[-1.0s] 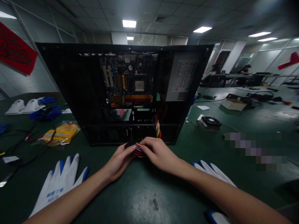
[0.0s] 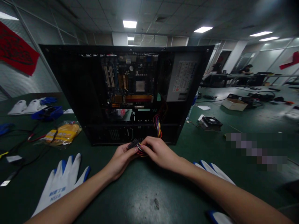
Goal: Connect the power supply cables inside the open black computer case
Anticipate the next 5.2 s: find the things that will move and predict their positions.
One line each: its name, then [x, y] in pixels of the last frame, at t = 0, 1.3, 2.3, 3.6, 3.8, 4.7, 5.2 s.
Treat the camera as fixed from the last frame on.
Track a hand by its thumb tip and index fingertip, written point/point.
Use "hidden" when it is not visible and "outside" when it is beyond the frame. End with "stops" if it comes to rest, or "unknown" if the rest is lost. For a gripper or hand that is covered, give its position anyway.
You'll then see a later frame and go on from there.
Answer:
multicolored power supply cable bundle: [140, 149] [139, 150] [140, 105] [136, 110] [137, 115] stops
left hand: [139, 149]/[142, 147] [137, 147]/[139, 147] [132, 144]/[134, 148] [133, 100]/[136, 106] [135, 111]/[133, 119] [133, 110]/[132, 114] [134, 111]/[132, 115]
right hand: [141, 147]/[141, 151] [142, 149]/[140, 149] [134, 108]/[138, 109] [142, 98]/[142, 102] [137, 107]/[140, 111] stops

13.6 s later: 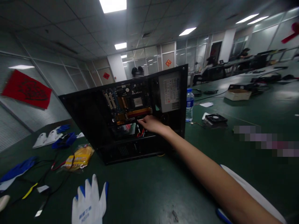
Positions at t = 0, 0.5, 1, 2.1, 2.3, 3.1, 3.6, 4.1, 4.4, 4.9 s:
multicolored power supply cable bundle: [141, 131] [139, 128] [133, 122] [135, 114] [134, 115] [133, 123] [138, 124] [142, 125] stops
right hand: [138, 120]/[143, 126] [139, 113]/[143, 123] [139, 101]/[141, 115] [137, 97]/[139, 114] [136, 99]/[137, 115] [138, 105]/[137, 110] [141, 111]/[140, 115] [142, 116]/[145, 120] stops

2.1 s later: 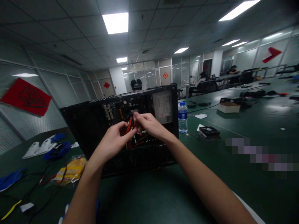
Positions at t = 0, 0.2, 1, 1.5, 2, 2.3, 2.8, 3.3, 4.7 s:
multicolored power supply cable bundle: [131, 128] [130, 128] [129, 135] [134, 136] [138, 137] stops
left hand: [137, 130]/[135, 130] [137, 132]/[134, 130] [130, 127]/[126, 136] [131, 129]/[131, 136] [135, 135]/[135, 143] [135, 136]/[135, 142] stops
right hand: [133, 112]/[134, 127] [132, 115]/[133, 128] [134, 117]/[134, 123] [138, 122]/[137, 126] [139, 127]/[141, 132] [139, 128]/[143, 133] stops

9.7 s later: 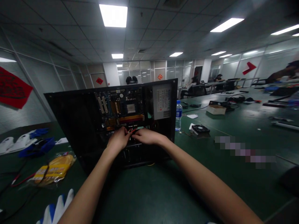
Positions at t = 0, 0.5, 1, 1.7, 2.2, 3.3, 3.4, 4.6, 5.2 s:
multicolored power supply cable bundle: [131, 133] [130, 133] [132, 134] [133, 135] [126, 127] [148, 119] [147, 120] [135, 128] [135, 128]
left hand: [131, 133]/[127, 135] [131, 133]/[127, 134] [131, 131]/[127, 134] [138, 143]/[135, 139] [126, 130]/[124, 117] [126, 117]/[124, 127] [129, 114]/[132, 123] [134, 117]/[131, 107] [131, 114]/[131, 108]
right hand: [132, 137]/[136, 144] [132, 137]/[133, 141] [132, 136]/[136, 142] [134, 126]/[134, 130] [130, 122]/[130, 129] [144, 103]/[139, 107] [143, 105]/[139, 106] [135, 118]/[135, 108] [135, 119]/[135, 109]

